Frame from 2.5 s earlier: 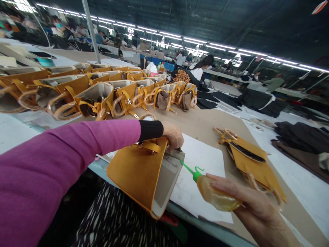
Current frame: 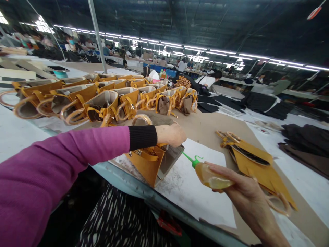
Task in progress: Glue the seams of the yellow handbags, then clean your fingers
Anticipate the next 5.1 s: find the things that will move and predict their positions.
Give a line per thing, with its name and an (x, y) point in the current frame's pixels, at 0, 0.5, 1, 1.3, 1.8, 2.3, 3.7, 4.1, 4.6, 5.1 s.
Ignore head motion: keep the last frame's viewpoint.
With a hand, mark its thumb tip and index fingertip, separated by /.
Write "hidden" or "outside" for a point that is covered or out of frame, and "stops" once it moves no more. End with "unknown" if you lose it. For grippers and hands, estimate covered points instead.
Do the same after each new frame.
glue bottle with green nozzle: (211, 176) (202, 181) (193, 190) (188, 193) (183, 199) (181, 208) (187, 193) (184, 193) (183, 192) (182, 198)
yellow handbag with brown lining: (154, 156) (154, 158) (153, 157) (152, 157) (144, 158) (138, 156) (135, 170) stops
right hand: (218, 181)/(208, 168) (209, 185)/(201, 174) (199, 194)/(191, 183) (194, 198)/(185, 187) (188, 202)/(180, 192) (186, 211)/(181, 199) (190, 195)/(187, 185) (189, 195)/(184, 184) (186, 194)/(184, 184) (185, 200)/(182, 189)

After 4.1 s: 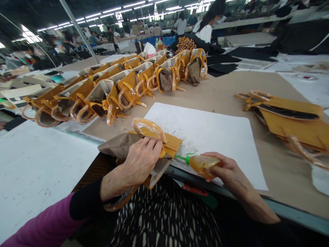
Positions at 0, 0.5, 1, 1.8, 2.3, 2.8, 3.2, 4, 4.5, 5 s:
glue bottle with green nozzle: (202, 165) (201, 165) (201, 171) (200, 188) (193, 198) (192, 197) (193, 196) (193, 194) (195, 174) (194, 193)
right hand: (208, 167)/(201, 157) (205, 167)/(201, 157) (204, 172)/(200, 162) (201, 190)/(196, 178) (195, 197)/(190, 186) (195, 199)/(191, 185) (195, 197)/(192, 182) (196, 191)/(190, 181) (199, 175)/(196, 167) (197, 193)/(192, 181)

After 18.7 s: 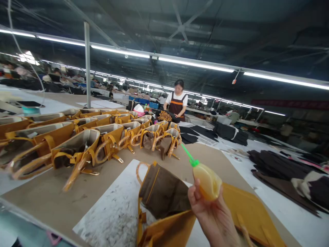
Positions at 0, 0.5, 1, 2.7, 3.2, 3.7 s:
glue bottle with green nozzle: (207, 181) (207, 184) (210, 187) (219, 195) (215, 192) (215, 191)
right hand: (222, 184)/(212, 177) (222, 187)/(214, 182) (227, 194)/(217, 185) (238, 203)/(221, 194) (233, 198)/(218, 189) (232, 199)/(217, 188)

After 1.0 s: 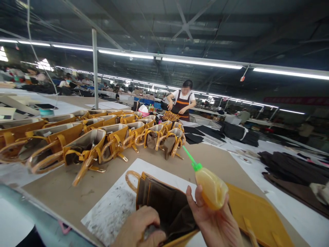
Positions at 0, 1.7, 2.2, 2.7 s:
glue bottle with green nozzle: (211, 187) (218, 195) (215, 192) (215, 191)
left hand: (167, 234)/(165, 231) (180, 228)/(181, 217) unknown
right hand: (228, 194)/(218, 186) (238, 203)/(221, 194) (233, 199)/(219, 189) (232, 199)/(218, 188)

